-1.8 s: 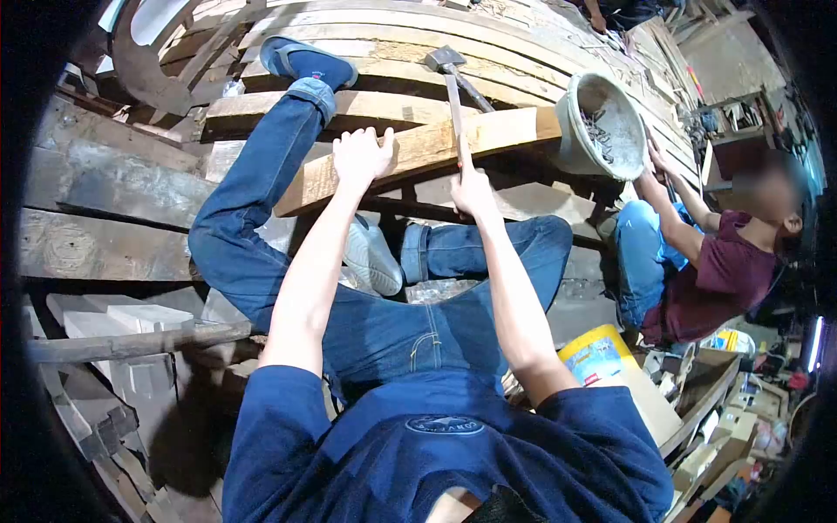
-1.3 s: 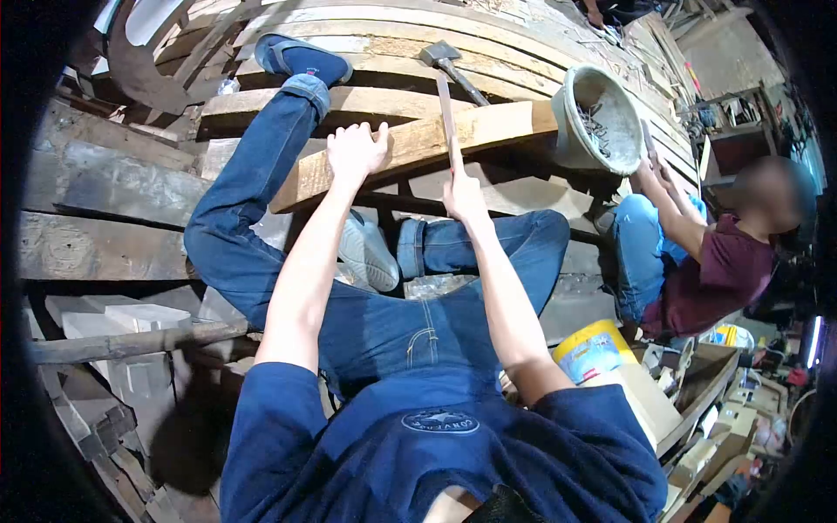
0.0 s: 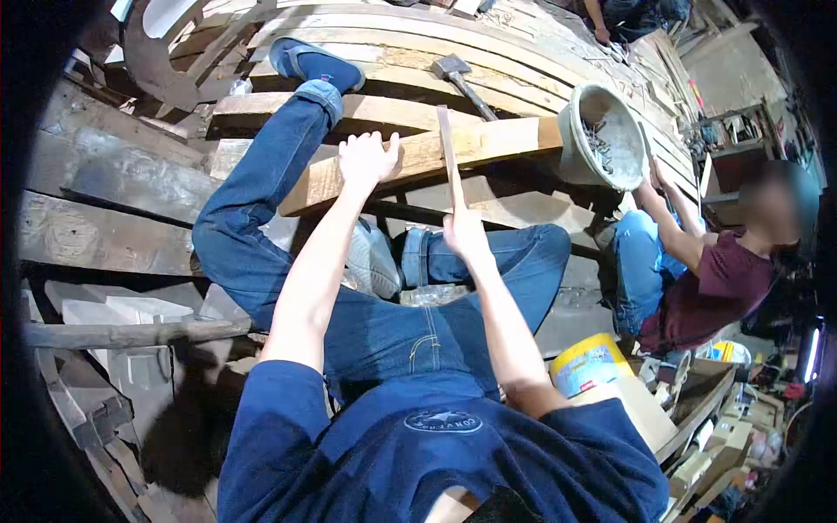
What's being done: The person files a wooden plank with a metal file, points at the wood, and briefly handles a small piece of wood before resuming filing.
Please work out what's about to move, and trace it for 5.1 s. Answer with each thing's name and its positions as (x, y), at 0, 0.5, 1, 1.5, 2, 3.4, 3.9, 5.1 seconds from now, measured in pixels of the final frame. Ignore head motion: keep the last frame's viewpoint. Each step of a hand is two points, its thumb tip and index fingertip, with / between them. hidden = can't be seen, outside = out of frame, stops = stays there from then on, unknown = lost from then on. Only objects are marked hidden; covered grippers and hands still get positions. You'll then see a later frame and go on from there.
metal file with red and black handle: (452, 170) (449, 150) (446, 144) (446, 142) (450, 156) (453, 191) (452, 178) (452, 189)
right hand: (449, 216)/(462, 171) (453, 196)/(458, 152) (449, 193)/(455, 148) (452, 190)/(456, 145) (452, 210)/(460, 166) (460, 251)/(463, 203) (461, 236)/(460, 187) (457, 248)/(462, 200)

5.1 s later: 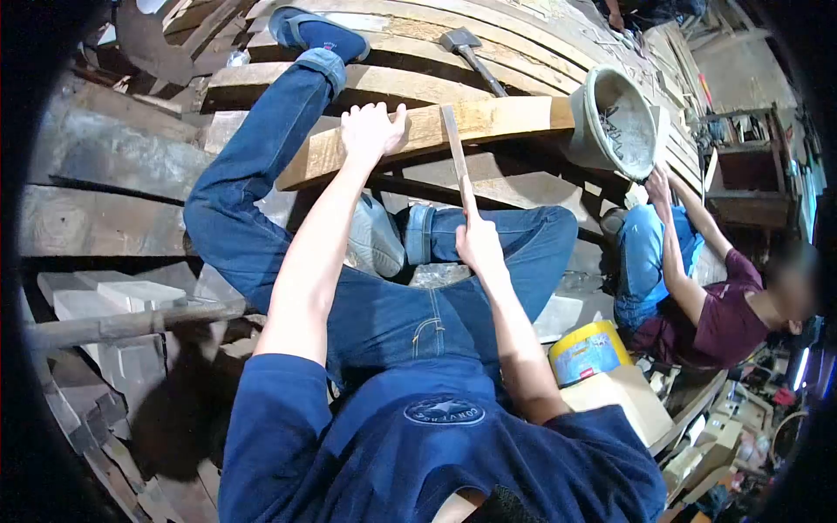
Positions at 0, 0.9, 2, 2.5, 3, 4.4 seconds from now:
metal file with red and black handle: (460, 165) (445, 115) (446, 115) (445, 122) (449, 140) (493, 146)
left hand: (402, 108)/(379, 117) (401, 108)/(378, 115) (402, 108)/(379, 116) (401, 108)/(379, 115) (402, 108)/(380, 116) (459, 132)/(433, 105)
right hand: (463, 227)/(471, 177) (449, 170)/(456, 120) (451, 166)/(455, 118) (448, 176)/(456, 129) (452, 199)/(458, 147) (480, 186)/(492, 168)

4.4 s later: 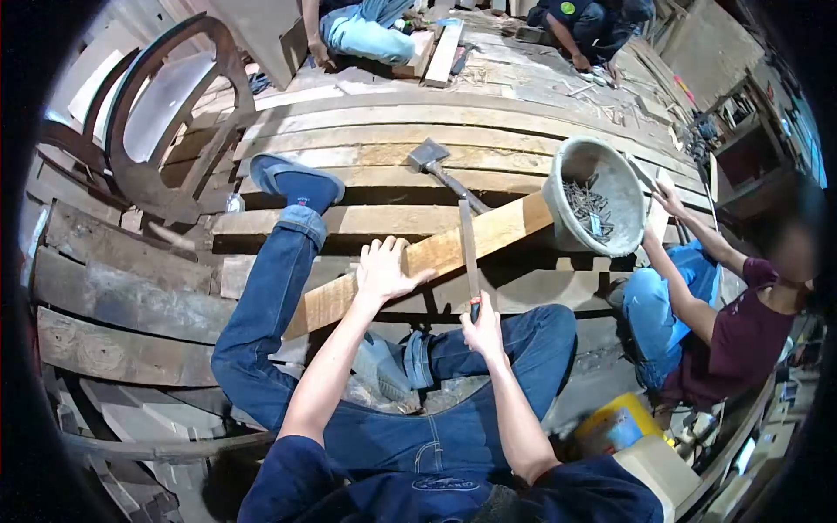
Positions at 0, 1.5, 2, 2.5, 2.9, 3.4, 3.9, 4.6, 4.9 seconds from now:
metal file with red and black handle: (472, 268) (461, 274) (461, 283) (461, 284) (449, 286) (448, 311) (437, 276) (431, 266) (449, 300)
left hand: (431, 272)/(403, 248) (406, 242)/(397, 249) (408, 243)/(399, 250) (409, 245)/(398, 249) (406, 245)/(398, 249) (367, 272)/(347, 262) (370, 271)/(351, 267) stops
right hand: (467, 311)/(476, 290) (464, 318)/(471, 312) (462, 329)/(470, 322) (466, 332)/(474, 327) (452, 331)/(463, 329) (453, 362)/(467, 343) (450, 310)/(458, 304) (440, 301)/(446, 292) (457, 341)/(467, 328)

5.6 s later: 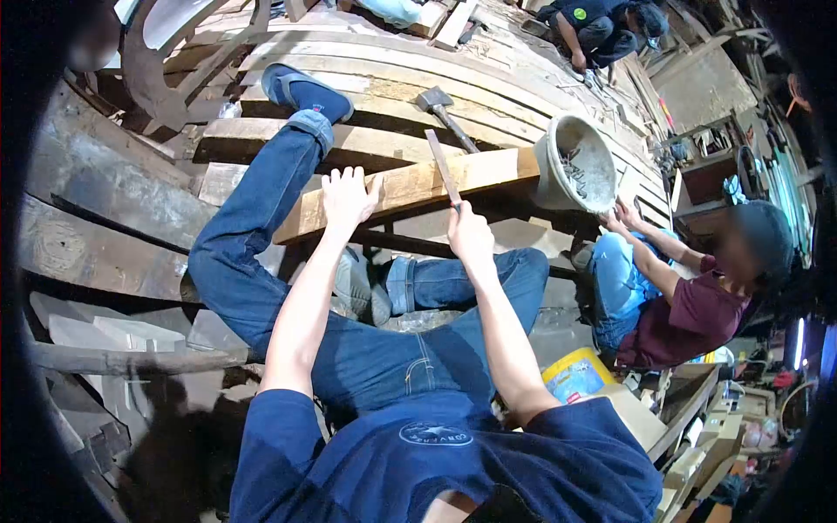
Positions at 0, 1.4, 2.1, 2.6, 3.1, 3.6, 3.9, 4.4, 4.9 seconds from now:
metal file with red and black handle: (449, 182) (458, 217) (450, 203) (440, 190) (428, 215) (483, 197) (425, 216) (464, 212) (463, 214)
right hand: (451, 210)/(459, 207) (459, 258)/(468, 248) (451, 240)/(461, 232) (438, 229)/(448, 221) (432, 258)/(440, 250) (472, 227)/(477, 232) (431, 259)/(438, 259) (458, 251)/(461, 250) (455, 259)/(463, 252)

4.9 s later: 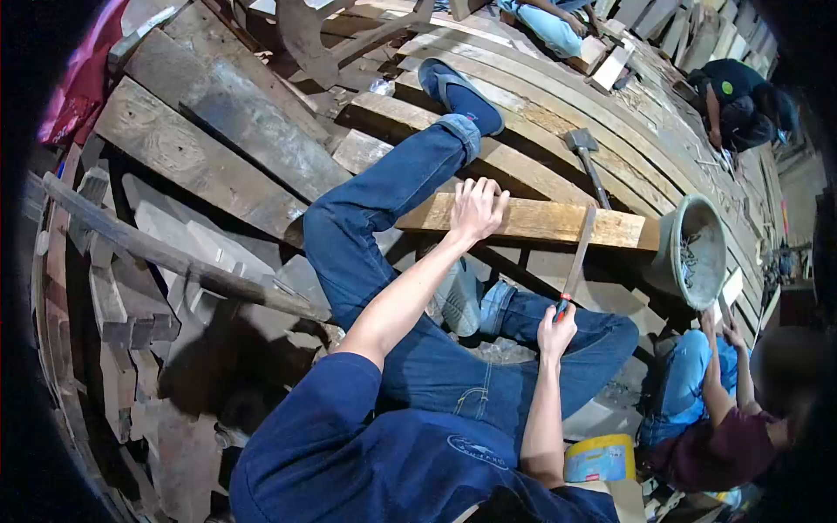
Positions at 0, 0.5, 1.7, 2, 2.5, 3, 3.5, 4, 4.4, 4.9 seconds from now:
metal file with red and black handle: (577, 264) (575, 263) (568, 265) (567, 264) stops
right hand: (554, 305)/(563, 301) (545, 305)/(554, 299) (541, 303)/(555, 297) (537, 300)/(551, 294) (536, 304)/(548, 298) (530, 303)/(539, 296) stops

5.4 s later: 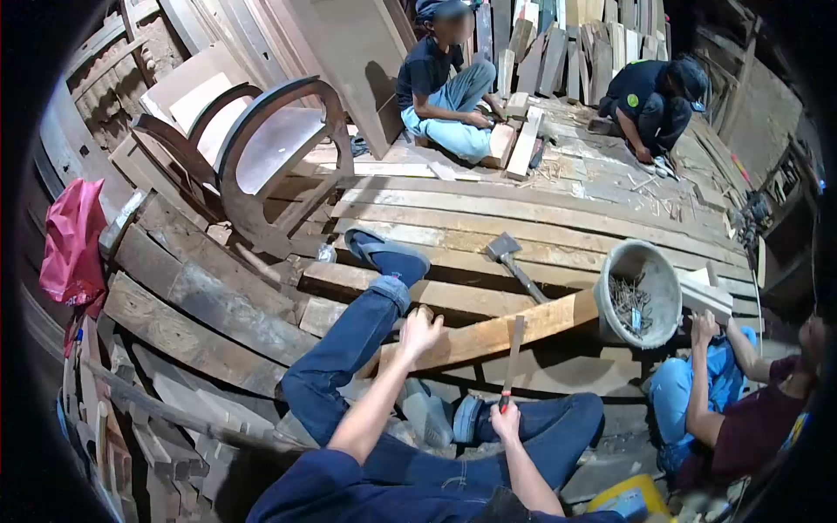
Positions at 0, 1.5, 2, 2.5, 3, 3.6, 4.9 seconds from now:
metal file with red and black handle: (511, 366) (511, 371) (511, 372) (511, 373) (513, 370) (537, 369) (495, 340)
small pale piece of wood: (442, 171) (442, 171) (442, 171) (430, 164) (459, 275) (468, 338) (468, 337)
left hand: (441, 316)/(428, 315) (440, 216)/(438, 212) (446, 176)/(432, 194) (437, 180)/(422, 182) (442, 282)/(449, 289) (453, 357)/(440, 328) (469, 368)/(454, 327)
right hand: (495, 403)/(498, 406) (492, 408)/(500, 405) (491, 410)/(501, 401) (492, 409)/(498, 405) (501, 408)/(505, 409) (522, 404)/(525, 414) (493, 368)/(503, 371)

